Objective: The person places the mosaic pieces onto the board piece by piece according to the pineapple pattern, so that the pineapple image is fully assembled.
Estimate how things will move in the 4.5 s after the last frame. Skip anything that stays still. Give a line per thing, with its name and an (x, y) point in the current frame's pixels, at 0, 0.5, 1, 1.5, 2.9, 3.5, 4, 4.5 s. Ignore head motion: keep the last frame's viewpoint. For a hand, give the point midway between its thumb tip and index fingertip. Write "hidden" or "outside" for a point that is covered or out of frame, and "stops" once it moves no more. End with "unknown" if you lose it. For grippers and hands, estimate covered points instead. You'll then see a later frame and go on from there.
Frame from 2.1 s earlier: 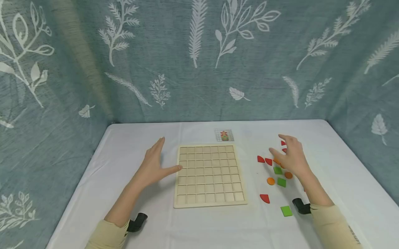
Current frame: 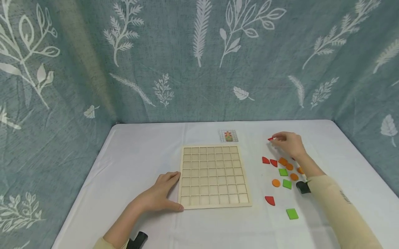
red triangle tile: (271, 139) (225, 150) (213, 156) stops
right hand: (262, 139) (218, 148) (203, 155) (203, 156) (251, 152) (256, 159) (253, 160) (251, 161)

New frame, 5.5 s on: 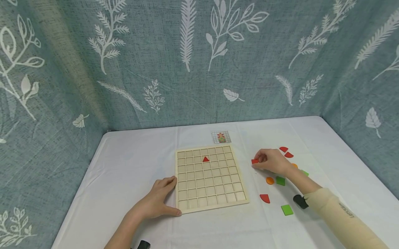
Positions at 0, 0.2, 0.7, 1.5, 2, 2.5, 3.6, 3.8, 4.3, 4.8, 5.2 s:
red quarter-circle tile: (255, 161) (255, 161) (247, 160) (216, 163) stops
orange square tile: (276, 159) (276, 159) (276, 159) (276, 159) (276, 159) (276, 159) (276, 159) (276, 159) (276, 159) (259, 156) (234, 158)
right hand: (245, 163) (244, 163) (236, 161) (207, 164) (205, 165) (206, 165) (267, 155) (267, 158) (267, 159) (251, 157) (227, 159)

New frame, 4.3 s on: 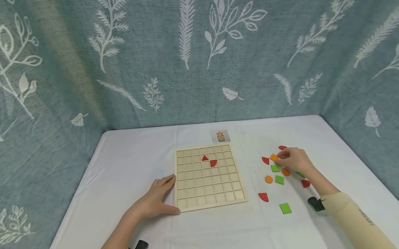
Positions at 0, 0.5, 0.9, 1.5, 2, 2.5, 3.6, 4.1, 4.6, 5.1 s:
orange square tile: (274, 158) (258, 154) (232, 157) (211, 162) (206, 164) stops
red quarter-circle tile: (266, 160) (266, 160) (266, 160) (266, 160) (266, 160) (266, 160) (266, 160) (265, 158) (247, 158) (219, 161)
right hand: (266, 158) (250, 155) (225, 157) (205, 162) (199, 163) (205, 160) (259, 160) (258, 160) (240, 159) (213, 162)

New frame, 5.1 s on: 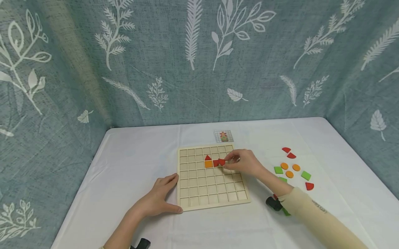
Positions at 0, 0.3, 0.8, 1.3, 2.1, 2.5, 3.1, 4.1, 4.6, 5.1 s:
red quarter-circle tile: (222, 162) (212, 163) (204, 163) (201, 164) stops
right hand: (216, 163) (206, 164) (199, 164) (196, 165) (197, 164) (216, 157) (253, 154) (280, 152) (279, 153) (280, 155)

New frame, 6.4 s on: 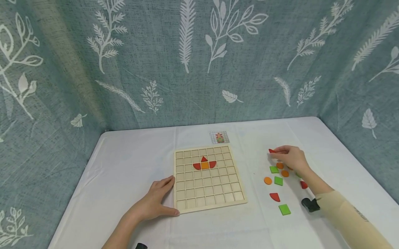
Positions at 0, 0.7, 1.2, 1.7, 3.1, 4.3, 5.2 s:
red quarter-circle tile: (272, 151) (226, 162) (217, 171) (214, 173) stops
orange circle tile: (291, 167) (291, 167) (291, 167) (291, 167) hidden (292, 167) (260, 159)
right hand: (262, 152) (219, 163) (208, 172) (208, 172) (266, 157) (281, 166) (250, 159)

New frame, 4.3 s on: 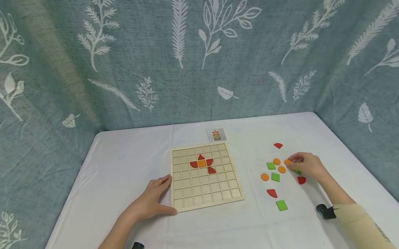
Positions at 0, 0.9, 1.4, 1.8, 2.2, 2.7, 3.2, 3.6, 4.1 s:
orange circle tile: (289, 163) (257, 155) (230, 158) (209, 167) (203, 172) stops
right hand: (277, 162) (247, 155) (221, 158) (201, 167) (195, 171) (195, 170) (195, 170) (214, 156) (257, 148)

